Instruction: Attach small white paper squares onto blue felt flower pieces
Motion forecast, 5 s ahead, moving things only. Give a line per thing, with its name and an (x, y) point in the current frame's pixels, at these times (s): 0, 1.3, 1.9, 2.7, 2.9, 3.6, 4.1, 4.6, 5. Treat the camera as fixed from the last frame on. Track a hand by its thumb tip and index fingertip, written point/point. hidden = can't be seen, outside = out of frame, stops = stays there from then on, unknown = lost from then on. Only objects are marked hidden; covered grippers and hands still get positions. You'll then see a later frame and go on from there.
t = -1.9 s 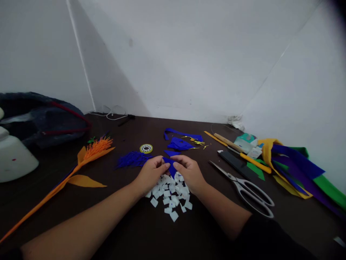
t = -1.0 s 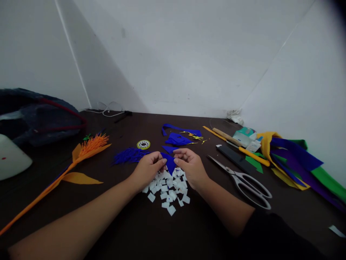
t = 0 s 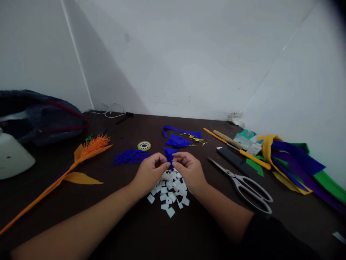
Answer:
blue felt triangle: (170, 160) (172, 160) (171, 160) (171, 161) (168, 162) (161, 157) (163, 155) (167, 159) (169, 159)
small white paper square: hidden hidden hidden hidden hidden (184, 162) (173, 160) (174, 162) (176, 160)
left hand: (169, 163)/(167, 166) (171, 165)/(168, 171) (172, 166)/(168, 170) (173, 165)/(172, 166) (168, 161)/(168, 162) (161, 156)/(160, 156) (165, 155)/(164, 157) (166, 158)/(167, 159) (169, 158)/(168, 161)
right hand: (174, 163)/(173, 155) (174, 165)/(174, 155) (175, 166)/(176, 154) (176, 164)/(176, 152) (182, 158)/(181, 152) (186, 161)/(185, 162) (174, 164)/(175, 164) (177, 162)/(177, 162) (178, 159)/(179, 160)

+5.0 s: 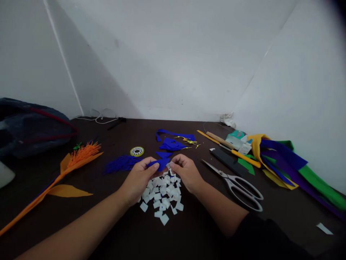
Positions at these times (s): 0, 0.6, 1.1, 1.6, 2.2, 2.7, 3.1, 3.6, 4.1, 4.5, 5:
right hand: (170, 164)/(172, 165) (169, 168)/(168, 166) (172, 166)/(168, 166) (166, 169)/(161, 167) (167, 169)/(165, 170) (168, 169)/(164, 170) (170, 168)/(168, 166) (170, 169)/(169, 169) (172, 167)/(168, 169) (168, 166)/(166, 166) (169, 165)/(166, 164)

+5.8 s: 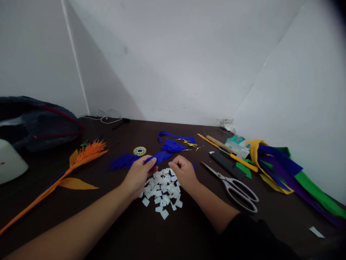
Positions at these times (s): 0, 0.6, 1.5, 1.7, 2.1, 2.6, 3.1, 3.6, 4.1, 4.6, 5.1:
blue felt triangle: (158, 158) (158, 160) (159, 158) (160, 158) (160, 159) (157, 161) (153, 161) (158, 203) stops
small white paper square: hidden hidden hidden hidden hidden (169, 169) (162, 172) (166, 164) (161, 167) stops
left hand: (157, 159)/(157, 160) (158, 159)/(158, 160) (161, 160)/(161, 162) (160, 160)/(161, 162) (163, 163)/(161, 162) (156, 161)/(155, 162) (152, 160)/(150, 162) (161, 178)/(160, 176) (163, 170)/(163, 167) (164, 171)/(163, 167) (162, 167)/(162, 170)
right hand: (171, 163)/(174, 169) (166, 165)/(167, 170) (164, 165)/(163, 165) (165, 165)/(163, 165) (166, 166)/(164, 165) (173, 165)/(168, 167) (158, 175)/(156, 175) (168, 164)/(168, 165) stops

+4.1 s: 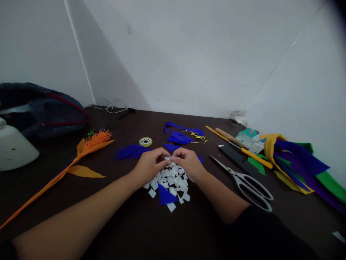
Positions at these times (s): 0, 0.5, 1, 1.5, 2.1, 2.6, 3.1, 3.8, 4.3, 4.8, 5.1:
small white paper square: (168, 159) (172, 156) (170, 157) (171, 157) (169, 156) (169, 154) (169, 157) (169, 156) (173, 153) (171, 154) (170, 152)
left hand: (170, 162)/(170, 159) (171, 164)/(170, 159) (170, 159)/(169, 162) (169, 157)/(169, 161) stops
right hand: (172, 159)/(173, 159) (175, 156)/(176, 157) (173, 158)/(175, 158) (174, 157)/(175, 158) (174, 157)/(169, 155) (172, 159)/(170, 155) (172, 160)/(170, 157) (173, 155)/(172, 154) (175, 153)/(175, 151) (172, 155)/(172, 155) (173, 154)/(171, 153)

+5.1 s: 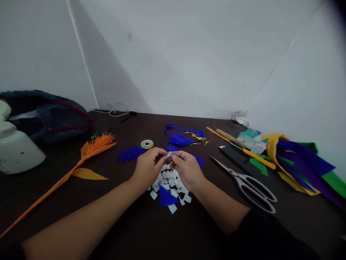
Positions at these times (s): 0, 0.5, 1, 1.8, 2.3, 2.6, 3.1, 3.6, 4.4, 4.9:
blue felt triangle: (166, 198) (166, 198) (166, 198) (173, 182) (170, 164) (173, 166) (170, 154) stops
small white paper square: (170, 154) (168, 158) (177, 164) hidden hidden hidden hidden hidden (171, 158) (171, 161)
left hand: (168, 157)/(168, 156) (171, 159)/(170, 160) (173, 164)/(174, 168) (171, 179)/(170, 181) (168, 161)/(168, 166) (171, 161)/(168, 167) (169, 156)/(162, 159) (171, 158)/(164, 158) stops
right hand: (174, 155)/(171, 154) (171, 159)/(168, 155) (178, 154)/(176, 158) (185, 147)/(184, 154) (178, 157)/(177, 159) (177, 158)/(178, 162) (177, 159)/(172, 156) (175, 159)/(174, 159) (173, 161)/(172, 156) (172, 162)/(171, 159)

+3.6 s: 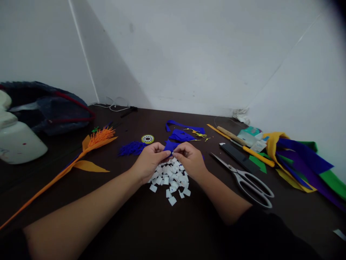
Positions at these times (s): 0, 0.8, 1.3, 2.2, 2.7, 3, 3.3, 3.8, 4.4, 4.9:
blue felt triangle: (170, 147) (168, 146) (168, 148) (169, 154) (171, 155) (170, 155) (171, 154) (170, 156) (170, 153) (172, 152)
left hand: (171, 152)/(165, 153) (171, 152)/(165, 151) (172, 154)/(167, 152) (170, 155)/(169, 162) (170, 155)/(167, 162) (170, 156)/(170, 163) (174, 158)/(171, 164) (170, 150)/(166, 159) (170, 152)/(170, 159) (173, 156)/(174, 158)
right hand: (175, 154)/(175, 154) (173, 155)/(173, 151) (173, 156)/(172, 154) (174, 155)/(172, 154) (173, 156)/(176, 156) (171, 158)/(172, 152) (170, 158)/(170, 152) (173, 154)/(170, 152) (175, 153)/(171, 152) (177, 155)/(176, 154)

